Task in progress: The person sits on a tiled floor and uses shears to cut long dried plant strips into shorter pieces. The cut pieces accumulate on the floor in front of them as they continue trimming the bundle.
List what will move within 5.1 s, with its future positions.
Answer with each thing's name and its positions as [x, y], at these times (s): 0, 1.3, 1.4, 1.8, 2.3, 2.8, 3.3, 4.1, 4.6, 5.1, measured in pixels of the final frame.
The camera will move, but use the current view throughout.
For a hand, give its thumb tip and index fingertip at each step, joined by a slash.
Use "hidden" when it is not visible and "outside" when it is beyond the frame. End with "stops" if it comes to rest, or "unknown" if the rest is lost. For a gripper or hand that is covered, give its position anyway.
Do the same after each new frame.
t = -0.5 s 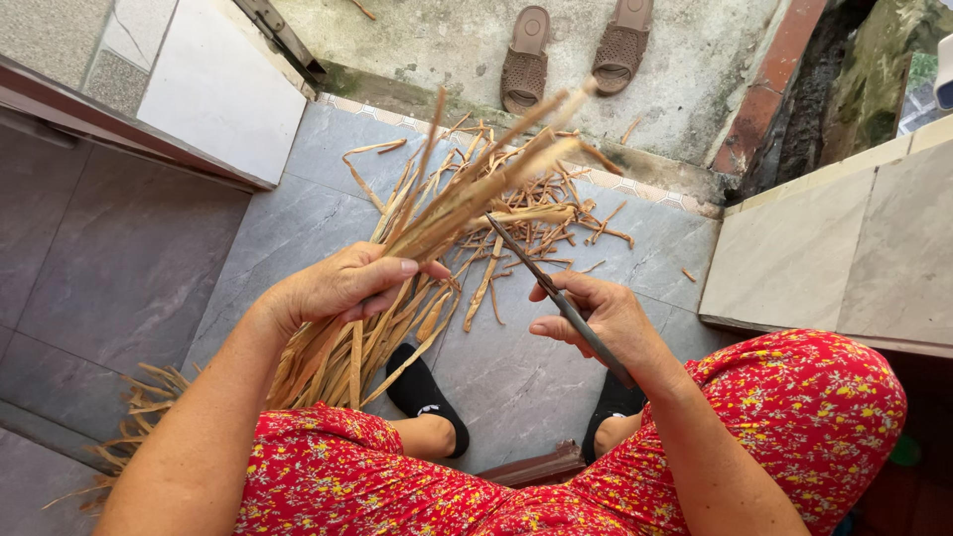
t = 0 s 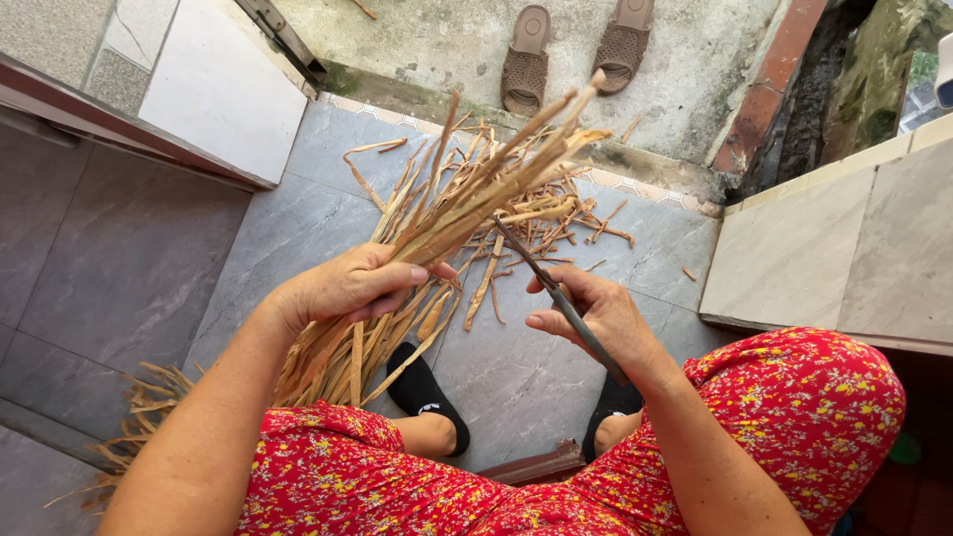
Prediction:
black metal shears: [549, 286] [555, 273] [558, 270] [547, 275] [556, 272] [557, 269] [574, 267] [560, 268] stops
bundle of dried plant strips: [405, 256] [410, 249] [413, 247] [424, 263] [426, 255] [408, 241] [408, 239] [433, 263] [425, 243] [425, 244]
left hand: [421, 276]/[449, 278] [425, 258]/[459, 258] [429, 261]/[462, 256] [457, 279]/[455, 277] [445, 253]/[426, 285] [430, 234]/[458, 246] [426, 227]/[462, 246] [464, 265]/[471, 258] [439, 239]/[421, 283] [439, 239]/[420, 283]
right hand: [528, 319]/[535, 293] [532, 316]/[540, 288] [533, 311]/[540, 282] [521, 309]/[531, 277] [528, 306]/[540, 276] [531, 306]/[541, 280] [551, 302]/[560, 275] [535, 305]/[548, 278] stops

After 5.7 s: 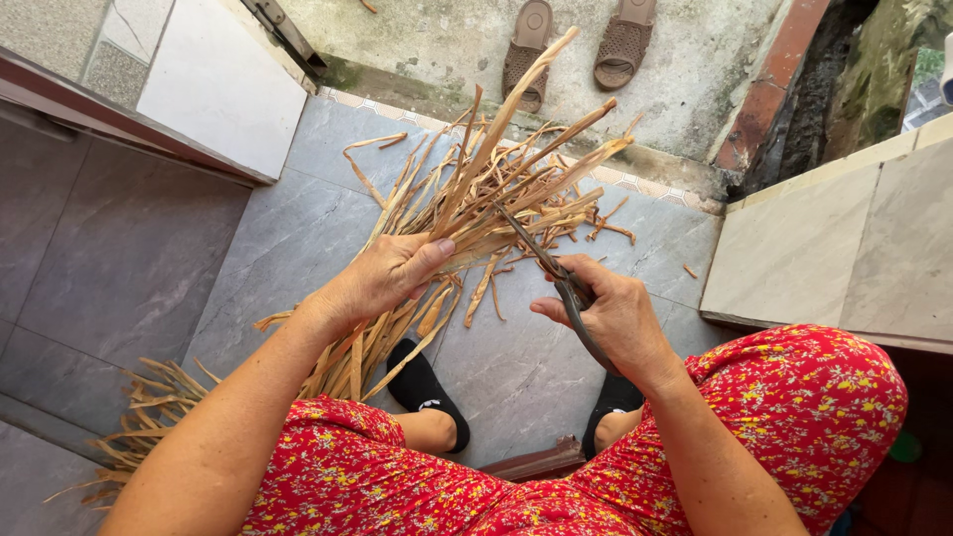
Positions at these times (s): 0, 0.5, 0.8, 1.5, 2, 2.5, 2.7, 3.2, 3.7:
black metal shears: [554, 270] [597, 253] [593, 245] [604, 237] [552, 271] [558, 256] [566, 250] [591, 247] [661, 228]
bundle of dried plant strips: [432, 249] [388, 234] [351, 227] [358, 245] [344, 234] [387, 246] [387, 243] [518, 259] [517, 246]
left hand: [447, 243]/[431, 282] [408, 213]/[426, 244] [355, 192]/[414, 208] [362, 225]/[420, 259] [344, 200]/[409, 234] [405, 221]/[454, 263] [400, 217]/[450, 254] [521, 290]/[526, 278] [451, 282]/[454, 254]
right hand: [534, 306]/[554, 275] [567, 284]/[574, 259] [582, 270]/[567, 261] [615, 245]/[578, 250] [563, 275]/[527, 279] [579, 257]/[532, 265] [586, 253]/[545, 263] [554, 259]/[552, 225] [645, 195]/[640, 188]

